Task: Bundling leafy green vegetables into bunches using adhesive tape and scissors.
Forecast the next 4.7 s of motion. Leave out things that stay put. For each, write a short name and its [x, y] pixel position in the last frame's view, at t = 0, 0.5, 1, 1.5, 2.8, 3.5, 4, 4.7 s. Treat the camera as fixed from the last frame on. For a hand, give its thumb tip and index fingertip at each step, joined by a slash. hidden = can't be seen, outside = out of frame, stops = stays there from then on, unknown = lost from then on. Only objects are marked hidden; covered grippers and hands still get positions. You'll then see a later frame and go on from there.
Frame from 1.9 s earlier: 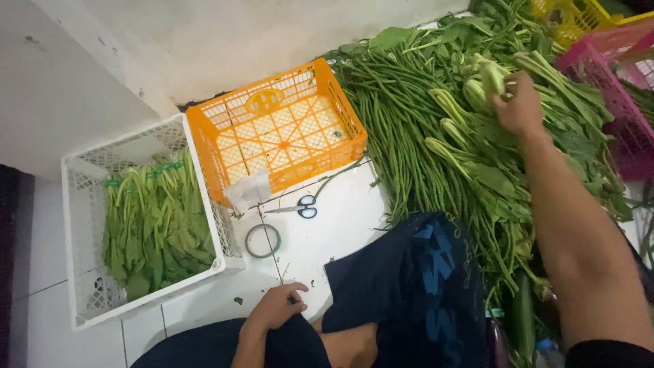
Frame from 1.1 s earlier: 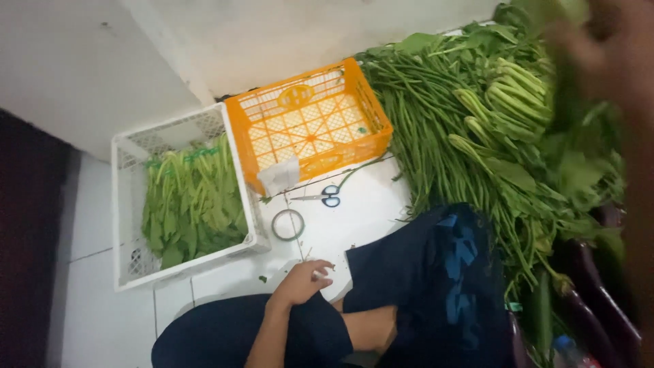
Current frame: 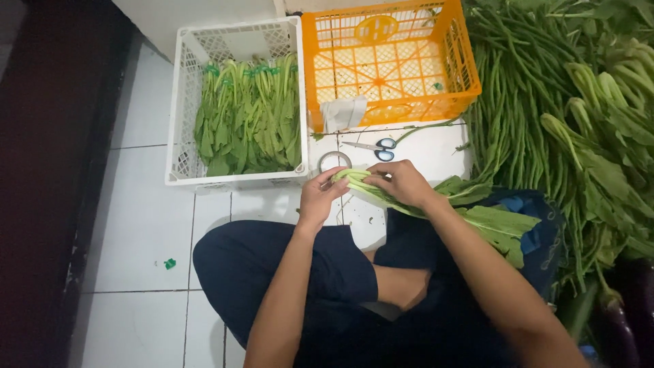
bunch of leafy greens: [424, 206] [418, 204] [416, 204] [383, 182] [408, 166] [401, 171] [426, 171] [416, 171]
left hand: [348, 181]/[343, 169] [346, 178]/[337, 167] [340, 176]/[333, 164] [329, 174]/[325, 161] [360, 197]/[358, 188] [340, 204]/[343, 197] [336, 200]/[339, 191] [338, 201]/[339, 190]
right hand: [369, 181]/[367, 175] [376, 179]/[375, 172] [371, 193]/[371, 167] [490, 98]/[486, 91] [471, 131]/[473, 89] [481, 90]/[480, 75] [382, 187]/[377, 179] [364, 194]/[356, 175]

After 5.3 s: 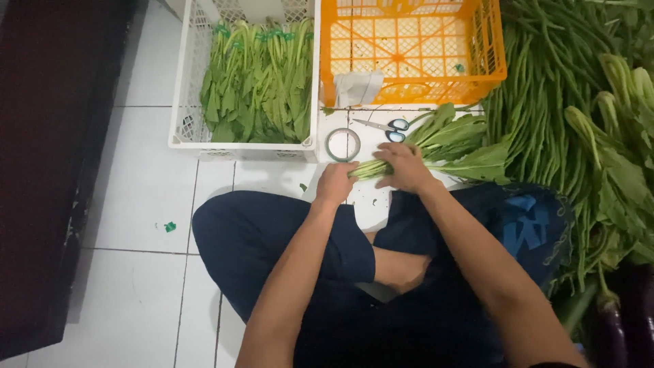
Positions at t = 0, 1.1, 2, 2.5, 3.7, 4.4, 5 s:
bunch of leafy greens: [434, 151] [421, 155] [451, 141] stops
roll of green tape: [343, 144] [343, 144] [373, 144] [372, 145] [371, 150] [375, 154] [376, 159]
left hand: [353, 179]/[356, 164] [363, 166]/[362, 155] [374, 165]/[373, 155] [375, 166]/[374, 159] [375, 169]/[376, 162] [380, 172]/[381, 166] [388, 170]/[388, 170]
right hand: [377, 190]/[374, 156] [440, 170]/[427, 131] [393, 162]/[402, 135] [392, 159]/[399, 138] [396, 157]/[398, 146] stops

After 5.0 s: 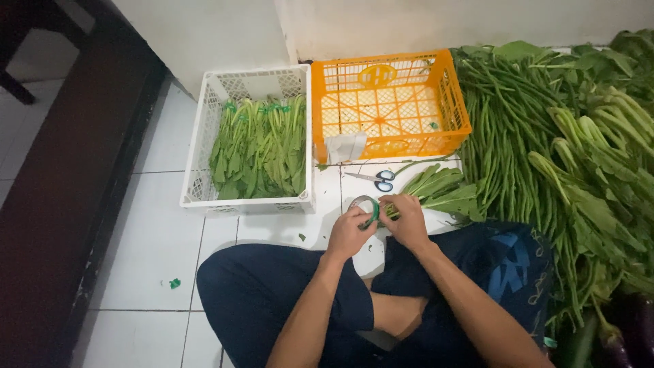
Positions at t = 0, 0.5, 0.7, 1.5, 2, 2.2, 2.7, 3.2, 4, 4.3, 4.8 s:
left hand: [375, 220]/[376, 220] [373, 221]/[374, 220] [375, 228]/[375, 223] [379, 229]/[373, 225] [378, 228]/[373, 224] [376, 227]/[373, 224] [377, 231]/[376, 221] [378, 231]/[378, 222] [374, 229]/[371, 218] [372, 230]/[369, 219] [368, 231]/[366, 227]
right hand: [383, 211]/[380, 201] [381, 214]/[379, 197] [382, 211]/[381, 195] [383, 203]/[394, 200] [385, 200]/[399, 203] [386, 200]/[402, 202] [390, 197]/[407, 199] [391, 196]/[407, 199] [395, 195]/[415, 204] stops

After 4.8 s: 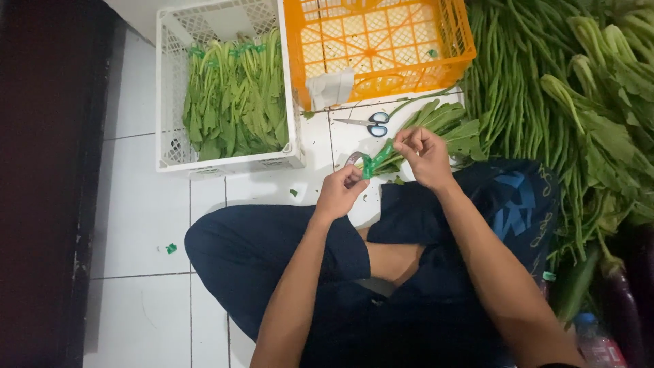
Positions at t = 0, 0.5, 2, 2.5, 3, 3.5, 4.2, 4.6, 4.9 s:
roll of green tape: [359, 167] [359, 166] [357, 181] [353, 184] [347, 179] stops
blue-handled scissors: [369, 124] [369, 124] [369, 124] [369, 124] [370, 125] [407, 158] [401, 161] [394, 162] [406, 152]
left hand: [366, 184]/[364, 179] [365, 180]/[362, 179] [364, 179]/[363, 169] [361, 181]/[358, 169] [359, 178]/[353, 163] stops
right hand: [392, 144]/[418, 154] [392, 146]/[420, 156] [386, 140]/[412, 153] [366, 104]/[372, 100] [384, 130]/[386, 123] [423, 172]/[422, 156] [416, 172]/[414, 160] [413, 169]/[413, 158] [423, 166]/[424, 148]

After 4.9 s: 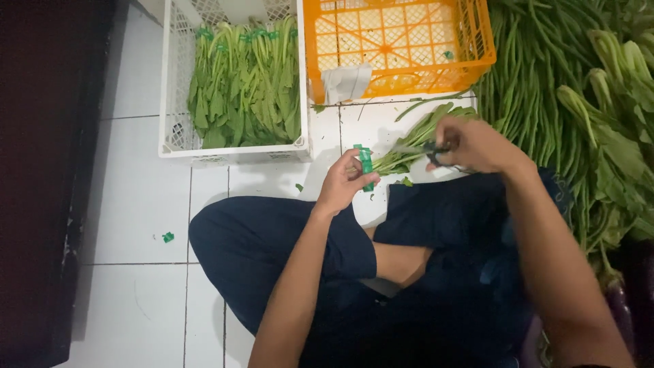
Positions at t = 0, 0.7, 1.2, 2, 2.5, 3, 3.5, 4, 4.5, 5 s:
bunch of leafy greens: [419, 140] [419, 140] [419, 140] [419, 140] [419, 140] [434, 158] [427, 156] [406, 160] [360, 173] [360, 181]
roll of green tape: [366, 173] [379, 177] [380, 178] [373, 160] [338, 136] [334, 143] stops
blue-handled scissors: [425, 150] [380, 121] stops
strip of green tape: hidden [380, 161] [380, 161] [451, 118] [435, 110] [395, 111] [355, 113] [349, 105] [343, 99] [404, 115]
left hand: [378, 175]/[370, 154] [386, 189]/[381, 163] [387, 192]/[382, 167] [381, 177]/[386, 144] [359, 151]/[359, 139] [352, 188]/[348, 172] [362, 155]/[354, 143] [365, 152]/[343, 126] [352, 140]/[332, 118] [360, 141]/[327, 119]
right hand: [440, 165]/[442, 147] [381, 143]/[375, 138] [381, 158]/[378, 154] [468, 114]/[471, 115] [453, 120]/[455, 112] [382, 173]/[374, 135] [371, 148]/[378, 110] [358, 140]/[367, 103] [342, 142]/[361, 97] [416, 123]/[428, 116]

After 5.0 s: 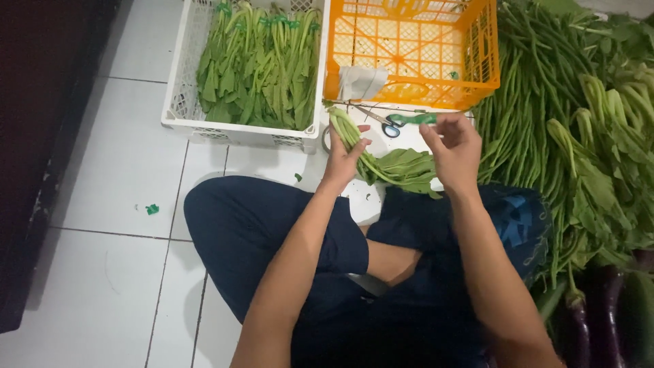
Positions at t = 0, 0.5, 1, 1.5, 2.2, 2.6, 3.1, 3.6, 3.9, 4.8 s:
bunch of leafy greens: [383, 166] [377, 164] [372, 161] [372, 162] [371, 155] stops
strip of green tape: [412, 120] [382, 155] [376, 149] [372, 146] [368, 140] [376, 138] stops
left hand: [364, 139]/[334, 113] [364, 142]/[347, 117] [370, 154]/[345, 115] [376, 144]/[346, 111] [375, 145]/[345, 120] [377, 143]/[351, 123] [378, 145]/[352, 122] [372, 148]/[356, 130] stops
right hand: [422, 128]/[434, 124] [392, 157]/[397, 150] [387, 149]/[390, 147] [383, 153]/[392, 144] [377, 153]/[387, 145] [381, 153]/[393, 143] stops

